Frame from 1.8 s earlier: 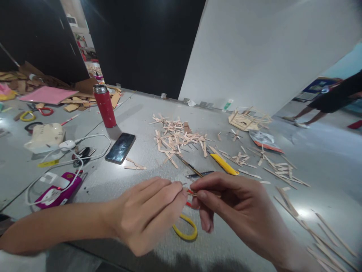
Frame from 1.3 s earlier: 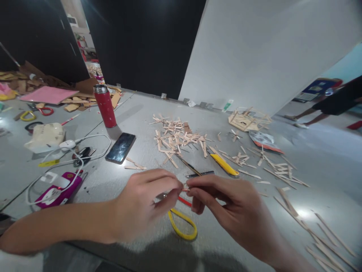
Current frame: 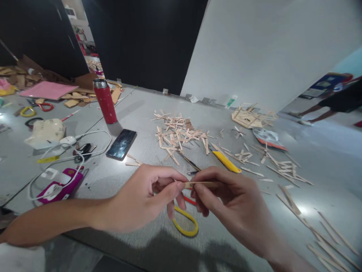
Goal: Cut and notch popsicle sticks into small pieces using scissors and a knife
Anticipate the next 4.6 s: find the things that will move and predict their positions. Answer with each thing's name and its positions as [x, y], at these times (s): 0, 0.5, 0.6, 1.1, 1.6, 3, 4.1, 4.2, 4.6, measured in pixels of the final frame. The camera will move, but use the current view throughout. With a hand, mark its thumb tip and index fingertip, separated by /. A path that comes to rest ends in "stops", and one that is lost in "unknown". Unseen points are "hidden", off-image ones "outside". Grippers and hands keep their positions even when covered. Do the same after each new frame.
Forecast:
notched popsicle stick piece: [195, 184] [200, 180] [198, 178] [193, 183] [192, 180] [192, 179] [184, 163] [182, 161] [181, 174]
left hand: [188, 184]/[193, 196] [185, 193]/[194, 187] [187, 197]/[197, 187] [189, 205]/[201, 188] [184, 202]/[193, 189] [183, 205]/[192, 184] [169, 164]/[173, 173] [169, 158]/[173, 170] [178, 164]/[182, 177]

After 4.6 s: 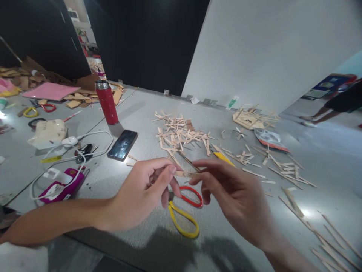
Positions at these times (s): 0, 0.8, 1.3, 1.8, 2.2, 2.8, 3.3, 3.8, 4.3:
notched popsicle stick piece: [182, 175] [189, 155] [177, 174] [179, 185] [177, 185] [177, 186] [176, 183] [172, 178] [172, 177]
slim bronze metal craft knife: [190, 162] [190, 162] [206, 168] [218, 207] [206, 214] [204, 211] [205, 218] [216, 220] [199, 172]
black pen-shaped craft knife: [204, 172] [204, 172] [198, 172] [193, 177] stops
left hand: [179, 165]/[183, 178] [174, 154]/[175, 161] [172, 173]/[169, 181] [171, 183]/[172, 193] [169, 184]/[172, 195] [169, 185]/[170, 197] [168, 182]/[169, 195] [167, 180]/[168, 192] [166, 179]/[167, 189]
right hand: [204, 167]/[193, 166] [210, 158]/[204, 159] [202, 170]/[201, 167] [210, 191]/[202, 189] [187, 204]/[188, 202] [188, 203]/[188, 207] [185, 210]/[182, 205] [191, 207]/[187, 209] [199, 189]/[196, 180]

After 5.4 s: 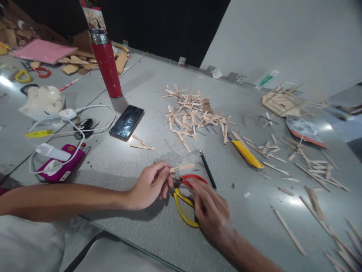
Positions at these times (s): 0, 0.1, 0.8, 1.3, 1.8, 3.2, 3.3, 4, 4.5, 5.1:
left hand: [172, 166]/[171, 177] [171, 166]/[170, 178] [175, 170]/[171, 184] stops

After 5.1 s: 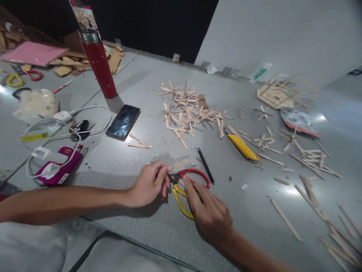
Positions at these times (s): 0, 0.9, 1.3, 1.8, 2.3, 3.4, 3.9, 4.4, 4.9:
notched popsicle stick piece: [178, 165] [178, 167] [177, 167] [178, 167] [177, 164] [177, 165] [178, 164] [178, 165] [182, 172]
left hand: [170, 166]/[168, 180] [173, 165]/[168, 181] [173, 166]/[168, 181] [172, 166]/[167, 179] [173, 166]/[169, 177] [176, 168]/[170, 181] [175, 166]/[169, 181] [176, 167]/[169, 181] [177, 170]/[169, 183]

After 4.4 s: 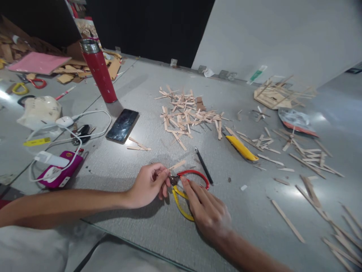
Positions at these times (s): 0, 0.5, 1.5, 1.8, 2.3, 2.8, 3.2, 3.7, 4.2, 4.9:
notched popsicle stick piece: [176, 166] [180, 173] [188, 181] [198, 177] [206, 179] [192, 180] [191, 182] [198, 179] [198, 181] [197, 182]
left hand: [174, 168]/[168, 183] [175, 171]/[168, 185] [182, 187]/[189, 183] [197, 187]/[194, 200] [199, 186]/[198, 205] [186, 188]/[184, 206] [184, 191]/[184, 206] [192, 189]/[193, 196] [190, 190]/[190, 204] [189, 194]/[190, 206]
right hand: [191, 193]/[181, 178] [193, 191]/[181, 178] [212, 179]/[208, 176] [218, 178]/[224, 167] [211, 194]/[239, 187] [203, 200]/[196, 190] [197, 200]/[193, 191] [208, 188]/[240, 172] [201, 201]/[211, 196] [202, 194]/[199, 187]

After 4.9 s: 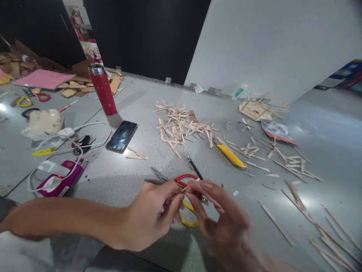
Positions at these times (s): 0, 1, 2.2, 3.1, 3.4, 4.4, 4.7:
notched popsicle stick piece: [189, 186] [195, 180] [193, 183] [192, 184] [192, 185] [193, 181] [193, 178]
left hand: [183, 197]/[185, 208] [187, 194]/[193, 201] [180, 200]/[188, 202] [181, 202]/[190, 201] [184, 202]/[195, 198] [183, 196]/[187, 204] [183, 193]/[187, 199]
right hand: [195, 196]/[190, 188] [199, 194]/[240, 176] [197, 194]/[207, 177] [197, 192]/[197, 190] [199, 191]/[198, 196] [192, 202]/[181, 197] [191, 193]/[184, 199]

